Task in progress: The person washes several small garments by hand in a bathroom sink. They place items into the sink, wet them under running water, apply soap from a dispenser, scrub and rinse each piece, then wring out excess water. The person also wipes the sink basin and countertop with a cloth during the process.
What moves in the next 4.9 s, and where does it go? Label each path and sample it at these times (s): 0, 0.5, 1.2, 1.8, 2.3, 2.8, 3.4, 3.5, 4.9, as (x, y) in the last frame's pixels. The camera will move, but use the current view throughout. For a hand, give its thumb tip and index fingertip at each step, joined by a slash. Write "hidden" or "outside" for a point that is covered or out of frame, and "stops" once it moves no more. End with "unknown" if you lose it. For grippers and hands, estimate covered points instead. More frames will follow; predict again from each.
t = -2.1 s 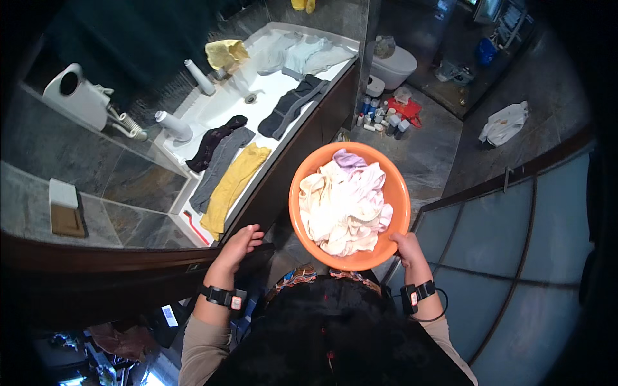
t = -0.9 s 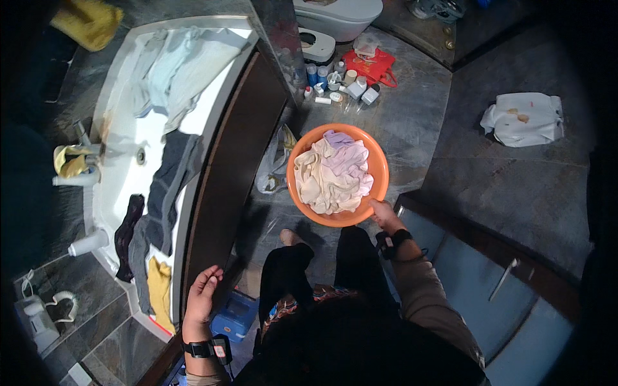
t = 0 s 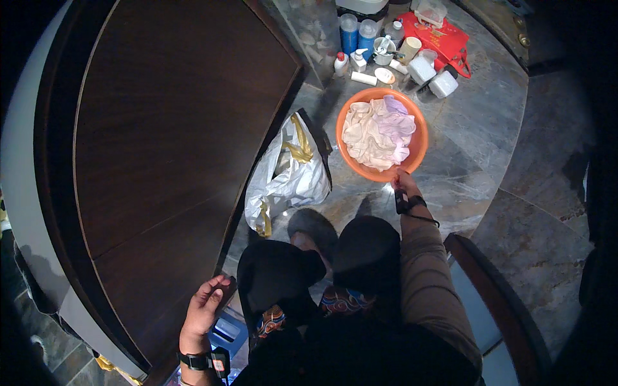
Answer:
orange basin of laundry: (382, 134) (365, 163) stops
left hand: (221, 290)/(223, 278) (168, 359)/(172, 338) (101, 379)/(102, 365) (68, 351)/(73, 338) (69, 340)/(75, 329) (73, 346)/(76, 333) (82, 354)/(85, 341) (82, 354)/(85, 341) (88, 370)/(89, 359)
right hand: (396, 166)/(394, 167) (458, 200)/(455, 202) (36, 288)/(31, 250) (70, 196)/(72, 172) (93, 183)/(93, 166) (35, 114)/(40, 114) (17, 125)/(22, 116) unknown

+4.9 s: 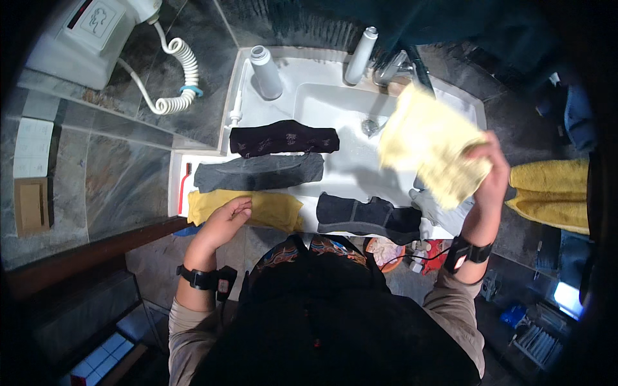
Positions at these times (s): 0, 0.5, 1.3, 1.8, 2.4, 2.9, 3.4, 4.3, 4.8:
pale yellow cleaning cloth: (433, 145) (343, 222) (479, 108) (456, 108) stops
charcoal underwear with gray trim: (368, 217) (368, 217) (368, 217) (368, 217) (368, 217) (361, 217) (374, 209) (376, 149) (376, 148)
left hand: (250, 211)/(252, 200) (309, 214)/(313, 198) (284, 178)/(286, 172) (276, 195)/(278, 188) (251, 206)/(255, 198) (246, 207)/(250, 199) (250, 202)/(254, 195) (353, 126)/(358, 125) (341, 126)/(345, 124)
right hand: (468, 154)/(465, 155) (379, 223)/(367, 225) (484, 125)/(479, 119) (451, 114)/(451, 116) (411, 214)/(414, 209) (394, 232)/(402, 213) (405, 214)/(411, 211) (396, 160)/(397, 148) (388, 180)/(391, 170)

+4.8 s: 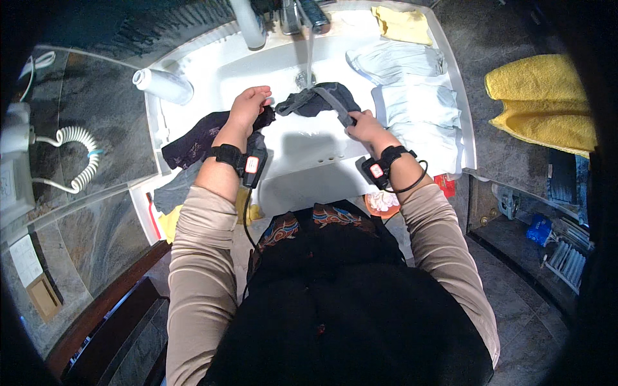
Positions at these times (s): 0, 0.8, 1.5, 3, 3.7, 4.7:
left hand: (265, 95)/(270, 91) (261, 93)/(266, 88) (269, 117)/(273, 110) (248, 61)/(254, 51) (278, 103)/(285, 99) (268, 111)/(273, 111)
right hand: (348, 129)/(350, 115) (354, 117)/(353, 120) (352, 109)/(346, 110) (361, 61)/(359, 63) (342, 95)/(340, 97) (366, 51)/(358, 56)

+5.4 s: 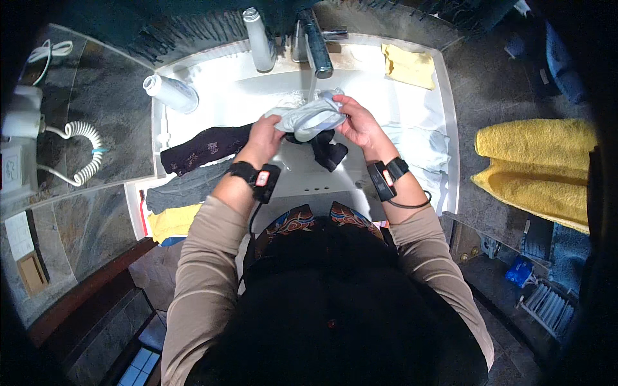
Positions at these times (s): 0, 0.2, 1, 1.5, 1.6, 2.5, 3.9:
pale blue underwear: (308, 117) (306, 124) (283, 106) (283, 106) (283, 106) (283, 106) hidden
pale blue underwear with gray waistband: (419, 147) (419, 147) (405, 144) (328, 123) (328, 123) (291, 121) (291, 121)
pale gray-white underwear: (428, 185) (428, 185) (428, 185) (428, 185) (428, 185) (407, 186) (322, 121)
left hand: (279, 114)/(285, 109) (284, 131)/(284, 132) (283, 117)/(290, 116) (297, 118)/(306, 118) (296, 118)/(306, 111) (258, 142)/(256, 137) (218, 149)/(211, 130)
right hand: (338, 109)/(332, 100) (341, 120)/(342, 110) (366, 138)/(365, 128) (372, 114)/(363, 106) (370, 109)/(361, 106) (376, 201)/(376, 177) (323, 122)/(320, 110)

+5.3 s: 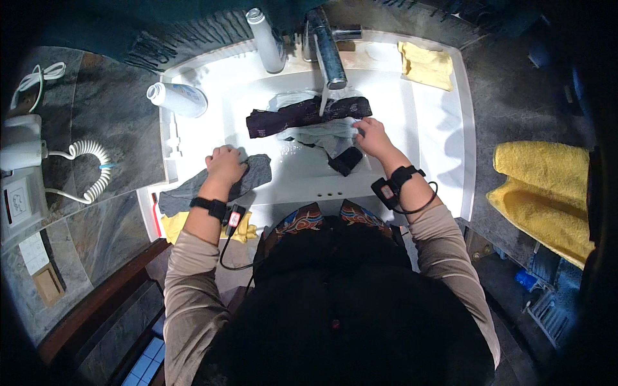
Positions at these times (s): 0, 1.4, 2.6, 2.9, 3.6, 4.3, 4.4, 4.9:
gray underwear: (216, 183) (322, 110) (308, 126) (313, 126) (319, 129) (314, 136) (316, 136) (313, 149)
mustard yellow underwear: (205, 226) (205, 226) (210, 224) (257, 188) (317, 160) stops
left hand: (246, 169)/(238, 155) (275, 123)/(271, 104) (212, 221)/(205, 209) (242, 182)/(238, 169) (284, 136)/(284, 111) (285, 125)/(288, 112) (292, 128)/(295, 111) (290, 146)/(288, 137)
right hand: (358, 135)/(354, 123) (360, 115)/(370, 92) (336, 156)/(331, 145) (331, 155)/(330, 143) (331, 175)/(330, 165) (347, 131)/(347, 117) (346, 122)/(351, 107) (342, 141)/(345, 135)

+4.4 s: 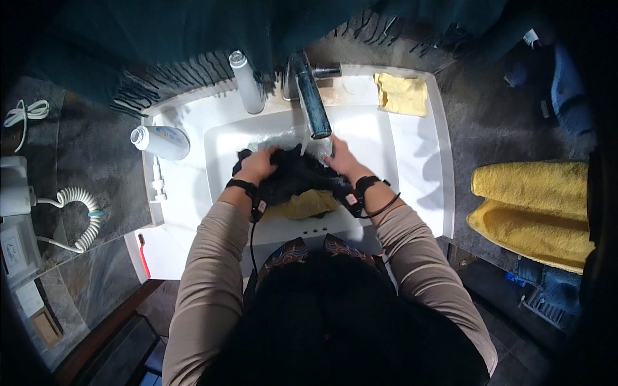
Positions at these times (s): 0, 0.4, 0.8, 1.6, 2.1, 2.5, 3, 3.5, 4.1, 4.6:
pale yellow cleaning cloth: (401, 95) (401, 95) (401, 95) (374, 101) (301, 149) (299, 155) (305, 154) (303, 156) (301, 151) (324, 140)
gray underwear: (297, 175) (296, 188) (305, 183) (301, 179) (295, 187) stops
left hand: (273, 166)/(275, 149) (273, 185)/(269, 175) (273, 175)/(278, 161) (268, 179)/(264, 157) (286, 144)/(284, 141) (292, 146)/(293, 138) (307, 153)/(300, 141) (293, 149)/(289, 137) (297, 155)/(295, 141) (266, 164)/(267, 158)
right hand: (325, 156)/(330, 141) (322, 176)/(325, 169) (343, 151)/(343, 150) (375, 102)/(375, 95) (323, 138)/(304, 134) (312, 139)/(296, 142) (314, 143)/(302, 141) (302, 146)/(292, 146) (306, 139)/(298, 138) (318, 126)/(321, 127)

